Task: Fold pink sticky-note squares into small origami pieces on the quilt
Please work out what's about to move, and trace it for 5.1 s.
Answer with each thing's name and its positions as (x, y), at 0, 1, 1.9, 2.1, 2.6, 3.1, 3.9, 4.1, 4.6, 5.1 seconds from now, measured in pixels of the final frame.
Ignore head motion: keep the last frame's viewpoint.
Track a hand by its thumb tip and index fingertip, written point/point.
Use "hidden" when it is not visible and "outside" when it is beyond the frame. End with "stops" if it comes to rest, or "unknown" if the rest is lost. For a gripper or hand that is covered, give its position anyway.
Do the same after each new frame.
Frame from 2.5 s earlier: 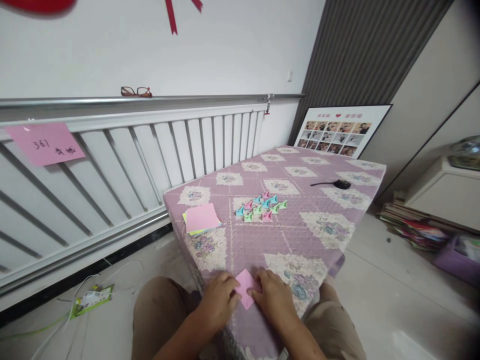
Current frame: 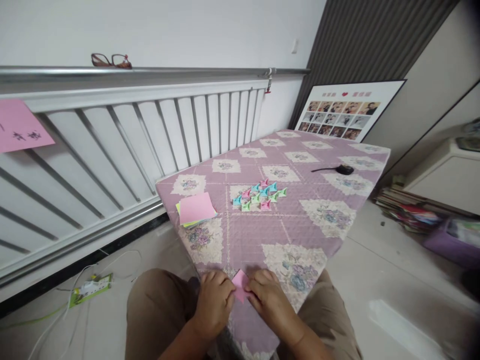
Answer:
left hand: (229, 291)/(235, 294) (231, 283)/(228, 291) (233, 280)/(227, 285) (232, 279)/(227, 284) (238, 283)/(240, 286) (240, 285)/(250, 285) (220, 279)/(230, 268) (230, 292)/(239, 286) (237, 301)/(244, 289) (243, 302)/(245, 289)
right hand: (249, 291)/(247, 293) (252, 283)/(255, 292) (250, 280)/(256, 290) (250, 280)/(256, 290) (252, 281)/(257, 291) (261, 281)/(257, 283) (243, 298)/(236, 288) (242, 298)/(235, 289) (261, 300)/(252, 289) (243, 274)/(247, 249)

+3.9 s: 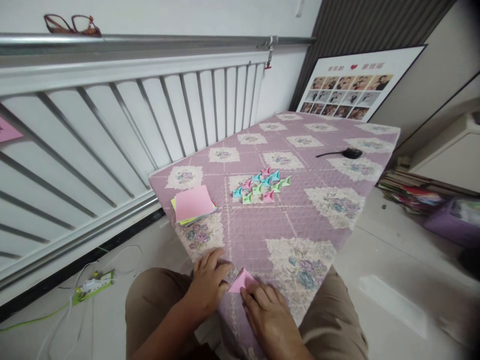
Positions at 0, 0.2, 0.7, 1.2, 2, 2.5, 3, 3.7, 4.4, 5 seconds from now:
folded pink paper square: (243, 282) (245, 280) (247, 282) (243, 279) (244, 280) (245, 283) (239, 283) (241, 282) (251, 273) (253, 277)
left hand: (223, 281)/(233, 268) (233, 294)/(243, 286) (241, 302)/(249, 289) (248, 303)/(249, 289) (241, 300)/(249, 289) (229, 307)/(234, 292) (231, 312)/(234, 292) (231, 287)/(238, 287) (241, 284)/(241, 272) (250, 282)/(249, 279)
right hand: (248, 300)/(240, 290) (247, 300)/(239, 290) (268, 303)/(258, 291) (247, 273)/(251, 246) (249, 274)/(252, 252) (260, 277)/(262, 258) (245, 292)/(238, 282) (247, 288)/(242, 286) (256, 274)/(253, 279) (259, 280)/(262, 288)

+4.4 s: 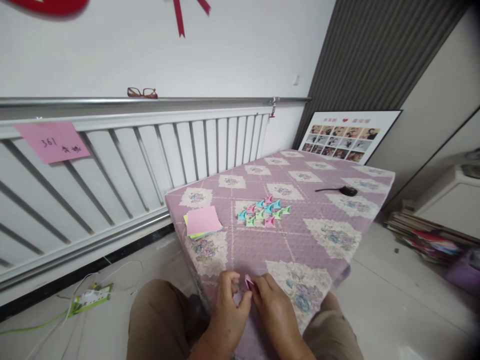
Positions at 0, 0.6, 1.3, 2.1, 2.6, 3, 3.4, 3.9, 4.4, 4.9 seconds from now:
folded pink paper square: (250, 284) (251, 285) (252, 294) (248, 298) (247, 301) (246, 303) (245, 304) (246, 308) (245, 305) (246, 303)
left hand: (240, 292)/(241, 280) (248, 290)/(248, 287) (247, 289)/(252, 286) (248, 293)/(254, 286) (247, 299)/(255, 288) (251, 304)/(255, 288) (249, 311)/(253, 286) (247, 294)/(247, 288) (248, 298)/(246, 287) (245, 302)/(246, 284)
right hand: (254, 284)/(251, 290) (255, 286)/(258, 296) (257, 295)/(253, 293) (255, 300)/(246, 284) (252, 303)/(244, 284) (255, 305)/(242, 287) (258, 305)/(239, 289) (258, 311)/(237, 288) (257, 310)/(239, 288) (249, 301)/(246, 288)

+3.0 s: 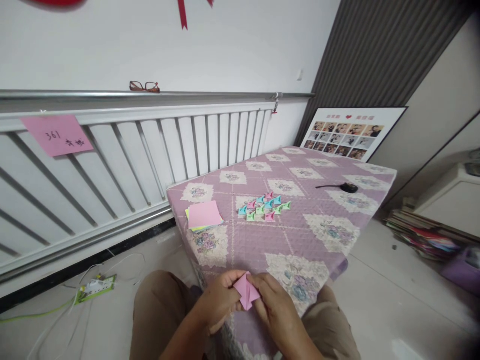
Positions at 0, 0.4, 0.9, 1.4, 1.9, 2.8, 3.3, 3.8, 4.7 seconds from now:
folded pink paper square: (247, 290) (246, 291) (246, 296) (245, 293) (247, 291) (249, 300) (251, 299) (250, 291) (244, 265)
left hand: (251, 291)/(255, 277) (249, 297)/(253, 275) (247, 282)/(247, 278) (248, 286)/(246, 276) (245, 290)/(246, 274) (249, 296)/(246, 302) (244, 288)/(244, 294) (250, 288)/(250, 290) (240, 267)/(242, 259)
right hand: (255, 293)/(243, 276) (257, 293)/(240, 278) (257, 298)/(238, 277) (257, 296)/(239, 277) (249, 289)/(246, 278) (251, 286)/(250, 286) (254, 281)/(254, 292) (258, 277)/(256, 290) (252, 256)/(251, 263)

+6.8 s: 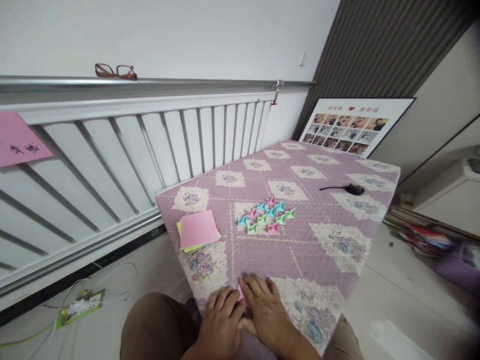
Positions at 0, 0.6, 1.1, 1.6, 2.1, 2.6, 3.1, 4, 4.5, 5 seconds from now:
folded pink paper square: (241, 291) (244, 292) (247, 290) (247, 295) (246, 292) (247, 293) (244, 306) stops
left hand: (237, 321)/(246, 303) (233, 323)/(245, 303) (232, 323)/(244, 301) (233, 323)/(244, 302) (233, 324)/(242, 303) (241, 282)/(244, 285) (233, 299)/(236, 300) (242, 318)/(239, 313) (240, 309)/(239, 312) (238, 307)/(239, 312)
right hand: (241, 316)/(239, 281) (251, 336)/(245, 293) (251, 339)/(245, 297) (254, 329)/(250, 299) (250, 318)/(241, 302) (249, 317)/(241, 302) (252, 322)/(243, 308) (250, 315)/(246, 314) (252, 314)/(247, 309) (254, 309)/(248, 307)

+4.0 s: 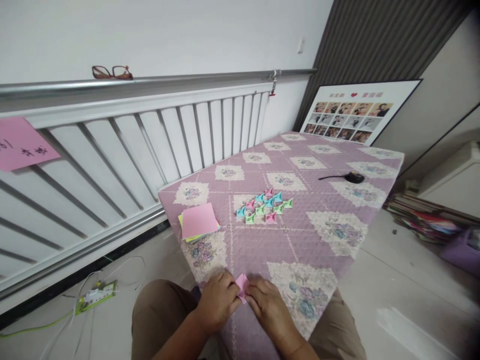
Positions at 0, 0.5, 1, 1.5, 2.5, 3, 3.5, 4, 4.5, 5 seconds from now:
left hand: (240, 298)/(238, 294) (238, 290)/(237, 293) (237, 289)/(238, 293) (238, 291)/(239, 295) (241, 292)/(243, 292) (240, 291)/(244, 291) (242, 291)/(247, 286) (243, 289)/(246, 285) (241, 285)/(245, 286) (240, 282)/(240, 285)
right hand: (247, 295)/(244, 295) (249, 294)/(245, 290) (251, 290)/(245, 288) (252, 291)/(245, 289) (253, 293)/(243, 279) (252, 293)/(243, 283) (250, 293)/(241, 284) (247, 289)/(244, 287) (247, 282)/(250, 291) (248, 280)/(252, 287)

